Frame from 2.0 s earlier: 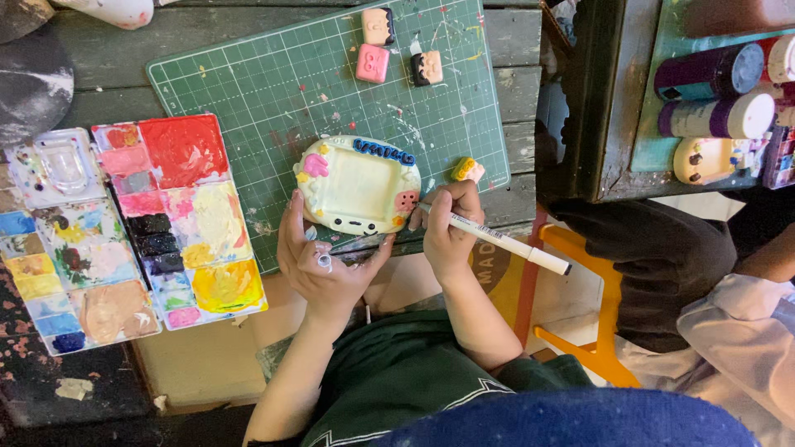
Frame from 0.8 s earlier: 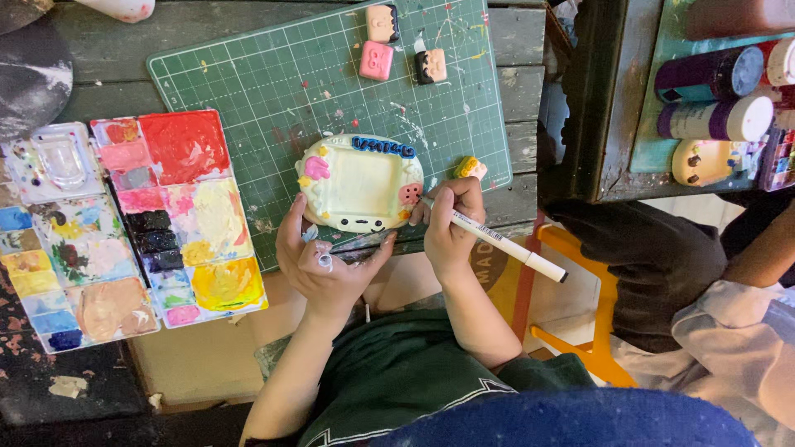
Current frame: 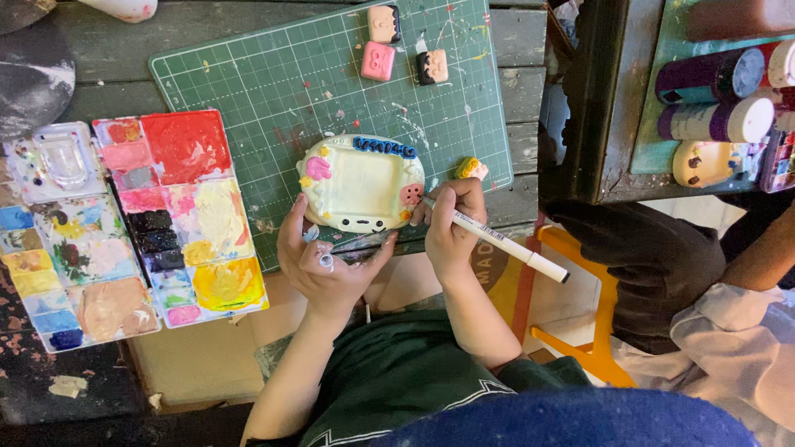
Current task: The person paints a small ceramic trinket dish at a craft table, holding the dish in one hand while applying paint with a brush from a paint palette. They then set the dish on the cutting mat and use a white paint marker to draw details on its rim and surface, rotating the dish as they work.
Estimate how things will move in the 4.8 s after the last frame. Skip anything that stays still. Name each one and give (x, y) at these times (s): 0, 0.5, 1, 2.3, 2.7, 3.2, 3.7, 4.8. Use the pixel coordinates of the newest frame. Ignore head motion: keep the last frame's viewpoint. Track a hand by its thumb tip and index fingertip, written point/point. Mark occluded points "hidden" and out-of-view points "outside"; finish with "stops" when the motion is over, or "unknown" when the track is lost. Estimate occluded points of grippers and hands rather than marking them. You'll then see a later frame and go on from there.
cream ceramic trinket dish with painted face: (363, 183) (362, 183) (363, 182) (365, 188) (382, 188) (385, 189) (384, 202) (386, 207)
white paint marker: (497, 240) (497, 239) (498, 238) (497, 251) (504, 255) (500, 264) (507, 276) (520, 269)
small white marker cap: (325, 261) (325, 261) (326, 260) (330, 267) (370, 310) (336, 209) (316, 284) (317, 246)
left hand: (391, 228)/(326, 237) (393, 228)/(327, 236) (392, 229)/(327, 237) (395, 234)/(332, 245) (427, 286)/(372, 291) (381, 211)/(335, 161) (376, 280)/(320, 248) (396, 264)/(334, 221)
right hand: (447, 189)/(442, 196) (447, 188)/(442, 197) (449, 187)/(443, 195) (475, 193)/(482, 193) (475, 188)/(481, 191) (471, 188)/(480, 191) (479, 197)/(483, 201) (492, 202)/(483, 213)

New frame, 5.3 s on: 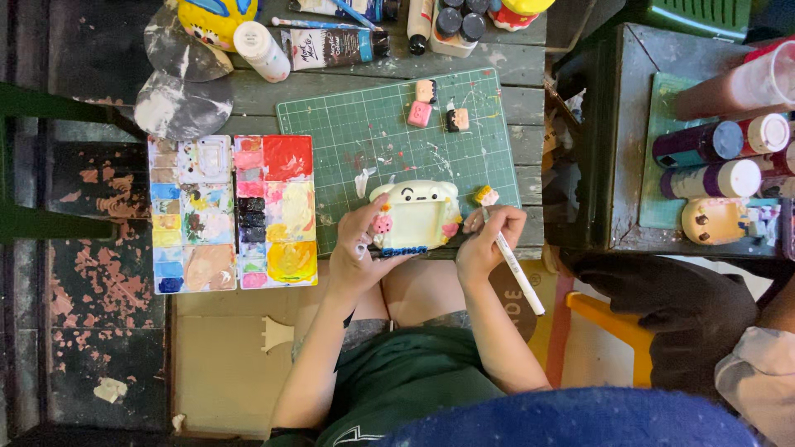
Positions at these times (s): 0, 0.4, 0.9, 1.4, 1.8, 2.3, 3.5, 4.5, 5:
cream ceramic trinket dish with painted face: (414, 217) (415, 220) (407, 220) (406, 219) (404, 216) (408, 216) (410, 207) (400, 211) (389, 206)
white paint marker: (513, 263) (511, 259) (514, 260) (515, 261) (514, 257) (518, 261) (514, 230) (502, 252) (501, 257)
small white marker cap: (360, 250) (361, 256) (355, 253) (353, 243) (352, 235) (357, 228) (384, 284) (354, 248) (355, 227)
left hand: (414, 255)/(383, 196) (411, 254)/(384, 207) (411, 250)/(378, 215) (411, 250)/(362, 226) (414, 248)/(362, 224) (420, 249)/(373, 187) (436, 289)/(385, 252) (436, 247)/(361, 212) (439, 235)/(357, 181)
right hand: (504, 202)/(497, 209) (491, 196)/(488, 200) (493, 197)/(489, 201) (489, 201)/(485, 204) (489, 202)/(485, 208) (496, 210)/(497, 215) (481, 183)/(475, 189) (489, 201)/(474, 201) (479, 200)/(463, 201)

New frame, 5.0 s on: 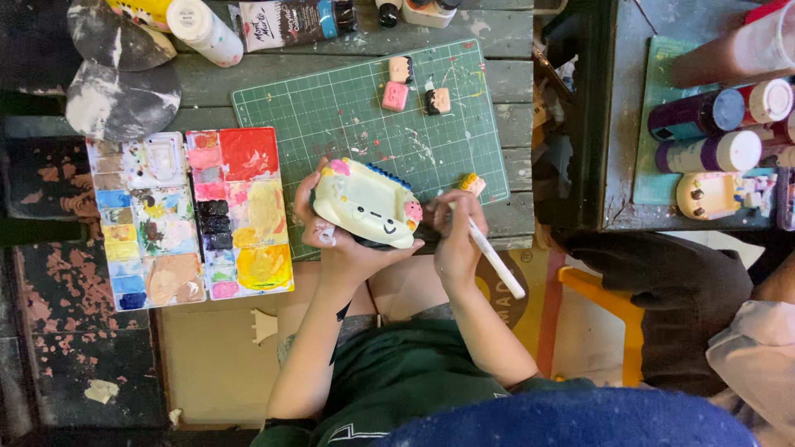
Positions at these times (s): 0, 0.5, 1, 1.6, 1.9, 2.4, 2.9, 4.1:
left hand: (421, 235)/(323, 185) (417, 227)/(320, 185) (420, 225)/(325, 196) (417, 228)/(324, 189) (418, 228)/(325, 194) (418, 228)/(324, 197) (419, 227)/(325, 198) (418, 225)/(326, 206)
right hand: (463, 193)/(446, 194) (430, 217)/(433, 227) (425, 217)/(430, 232) (430, 218)/(431, 231) (432, 218)/(430, 232) (430, 217)/(428, 231) (427, 219)/(425, 230) (433, 215)/(428, 229)

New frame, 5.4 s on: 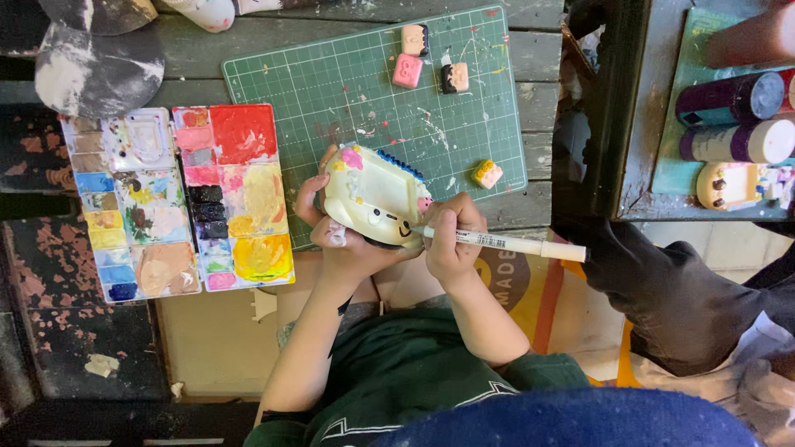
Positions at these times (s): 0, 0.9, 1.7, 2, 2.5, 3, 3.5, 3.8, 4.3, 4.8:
cream ceramic trinket dish with painted face: (374, 195) (376, 196) (373, 192) (372, 192) (372, 191) (372, 193) (373, 193) (371, 193) (369, 194) (364, 250)
white paint marker: (499, 242) (488, 258) (474, 263) (473, 263) (474, 262) (474, 264) (476, 263) (476, 259) (519, 257) (529, 285)
small white marker cap: (337, 235) (341, 238) (341, 237) (341, 237) (343, 237) (342, 239) (341, 239) (341, 238) (315, 227) hidden
left hand: (429, 223)/(331, 197) (426, 231)/(344, 210) (421, 234)/(345, 208) (419, 231)/(343, 205) (420, 231)/(344, 211) (422, 233)/(342, 212) (422, 238)/(343, 211) (421, 238)/(343, 209) (414, 243)/(324, 178) (287, 261)/(389, 188)
right hand: (447, 211)/(440, 225) (431, 213)/(430, 223) (415, 211)/(419, 219) (415, 210)/(420, 218) (417, 211)/(420, 217) (417, 212)/(418, 218) (419, 211)/(419, 220) (422, 211)/(420, 220) (493, 205)/(489, 210) (487, 239)/(483, 242)

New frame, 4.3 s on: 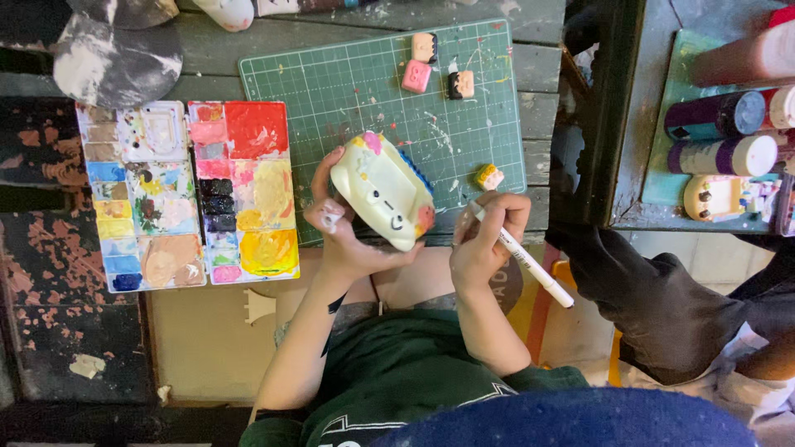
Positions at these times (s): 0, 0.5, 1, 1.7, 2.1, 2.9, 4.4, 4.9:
cream ceramic trinket dish with painted face: (383, 190) (375, 244) (365, 241) (371, 235) (378, 231) (385, 236) stops
white paint marker: (522, 255) (532, 281) (468, 283) (472, 269) (479, 276) (493, 249) (487, 245) (490, 241)
small white marker cap: (329, 220) hidden hidden hidden hidden (363, 206) stops
left hand: (423, 239)/(341, 172) (303, 251)/(400, 186) (297, 239)/(387, 181) (315, 240)/(401, 179) (349, 208)/(399, 174) (356, 284)/(375, 194) (358, 285)/(379, 206) (369, 259)/(380, 205)
right hand: (498, 204)/(493, 210) (493, 236)/(488, 239) (423, 228)/(428, 233) (429, 216)/(430, 225) (439, 228)/(439, 226) (456, 214)/(443, 218) (449, 211)/(440, 221) (450, 209)/(438, 222)

